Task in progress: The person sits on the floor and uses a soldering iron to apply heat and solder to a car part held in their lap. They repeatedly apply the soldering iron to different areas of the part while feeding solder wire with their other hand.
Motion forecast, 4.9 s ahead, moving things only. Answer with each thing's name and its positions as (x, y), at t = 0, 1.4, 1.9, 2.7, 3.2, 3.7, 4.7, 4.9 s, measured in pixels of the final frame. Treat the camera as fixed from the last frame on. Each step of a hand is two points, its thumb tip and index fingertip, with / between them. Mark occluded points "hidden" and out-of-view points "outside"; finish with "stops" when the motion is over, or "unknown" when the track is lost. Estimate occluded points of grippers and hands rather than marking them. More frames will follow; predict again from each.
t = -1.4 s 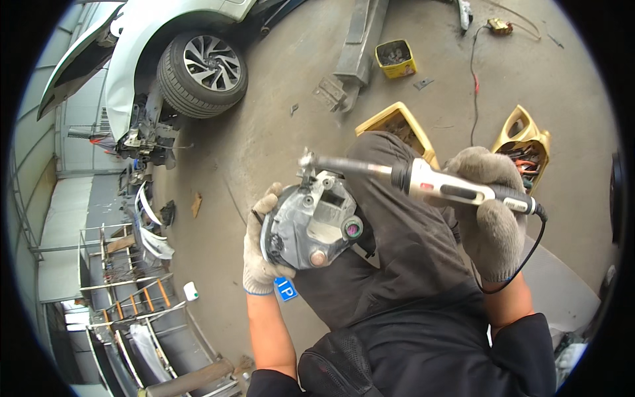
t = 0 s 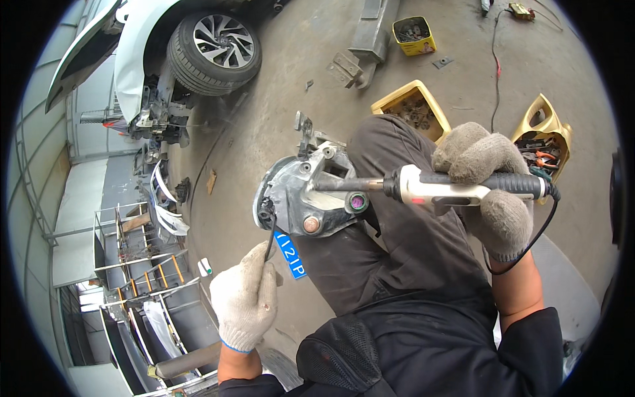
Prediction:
white and black soldering iron: (413, 186) (372, 183) stops
left hand: (263, 264)/(267, 247) (255, 260)/(276, 255) (258, 257)/(273, 252) (259, 256)/(273, 248) (265, 250)/(275, 243) (266, 247)/(279, 245) stops
right hand: (489, 205)/(462, 164) (446, 166)/(421, 157) (444, 167)/(425, 156) (443, 167)/(423, 153) (442, 171)/(421, 158) (455, 174)/(434, 161) (445, 176)/(424, 162) (447, 179)/(427, 163)

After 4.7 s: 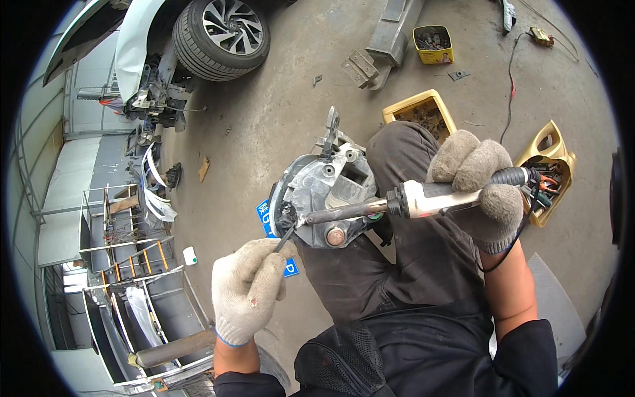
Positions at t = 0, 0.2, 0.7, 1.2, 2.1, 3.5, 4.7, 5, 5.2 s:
white and black soldering iron: (415, 199) (416, 201) (417, 200) (415, 198) (414, 197) (412, 196) (408, 193) stops
left hand: (279, 257)/(287, 251) (275, 254)/(283, 249) (274, 254)/(281, 247) stops
right hand: (492, 207)/(466, 186) (493, 210)/(469, 188) (496, 209)/(468, 188) (498, 204)/(468, 185) (497, 203)/(468, 183) (492, 203)/(466, 179) (492, 197)/(465, 176) (491, 188)/(463, 169) (494, 186)/(468, 171)

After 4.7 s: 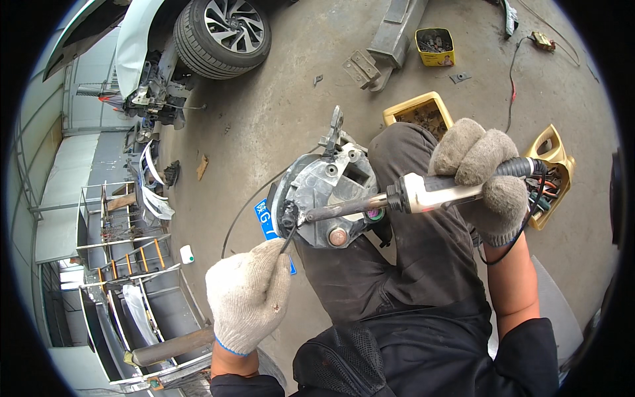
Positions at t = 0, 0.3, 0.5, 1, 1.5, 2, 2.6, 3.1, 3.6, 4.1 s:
right hand: (496, 200)/(469, 179) (496, 190)/(468, 172) (499, 188)/(472, 173) (503, 193)/(479, 177) (500, 193)/(473, 176) (499, 192)/(471, 175) (497, 188)/(469, 172) stops

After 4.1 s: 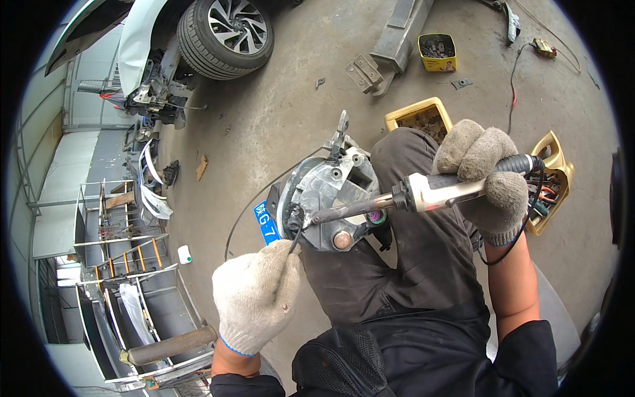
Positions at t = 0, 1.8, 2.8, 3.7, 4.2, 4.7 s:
left hand: (292, 262)/(289, 248) (289, 258)/(290, 249) (292, 258)/(290, 248) (281, 268)/(285, 250) stops
right hand: (498, 190)/(471, 175) (504, 184)/(477, 173) (493, 177)/(468, 164) (498, 174)/(470, 166) (489, 180)/(466, 165) (490, 167)/(462, 163)

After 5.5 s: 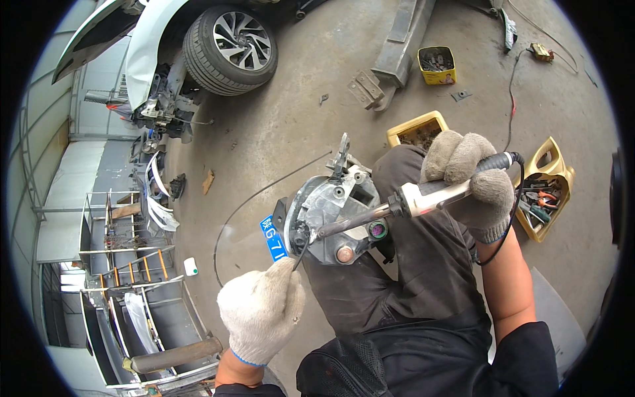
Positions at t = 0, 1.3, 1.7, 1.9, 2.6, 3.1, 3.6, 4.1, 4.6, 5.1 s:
white and black soldering iron: (412, 199) (411, 197) (411, 201) (410, 200) (408, 198) (408, 198) (408, 197) (409, 198) (421, 196) (400, 182)
right hand: (486, 188)/(461, 180) (484, 183)/(460, 178) (484, 187)/(460, 180) (483, 185)/(459, 179) (482, 184)/(457, 176) (483, 190)/(457, 179) (480, 186)/(458, 178) (482, 190)/(457, 180) (493, 183)/(469, 176) (469, 156)/(442, 152)

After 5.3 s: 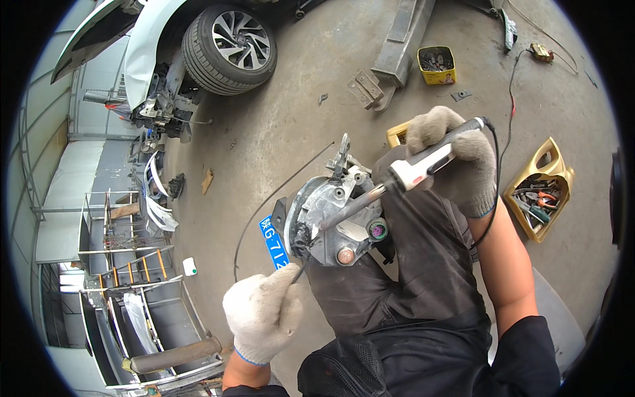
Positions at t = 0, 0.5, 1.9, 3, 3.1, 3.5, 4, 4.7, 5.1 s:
white and black soldering iron: (403, 176) (440, 194) (445, 255) (417, 282) (417, 283) (425, 271) (419, 283) (417, 275) (429, 257)
long thin black welding rod: (297, 276) (251, 240) (274, 210) (294, 174) stops
left hand: (283, 286)/(289, 272) (257, 254)/(265, 239) (279, 218)/(285, 207) (300, 182)/(311, 173) stops
right hand: (466, 140)/(439, 133) (507, 175)/(474, 164) (518, 279)/(474, 228) (466, 333)/(454, 260) (464, 333)/(453, 261) (482, 320)/(454, 250) (471, 334)/(462, 258) (475, 315)/(455, 250) (496, 293)/(463, 235)

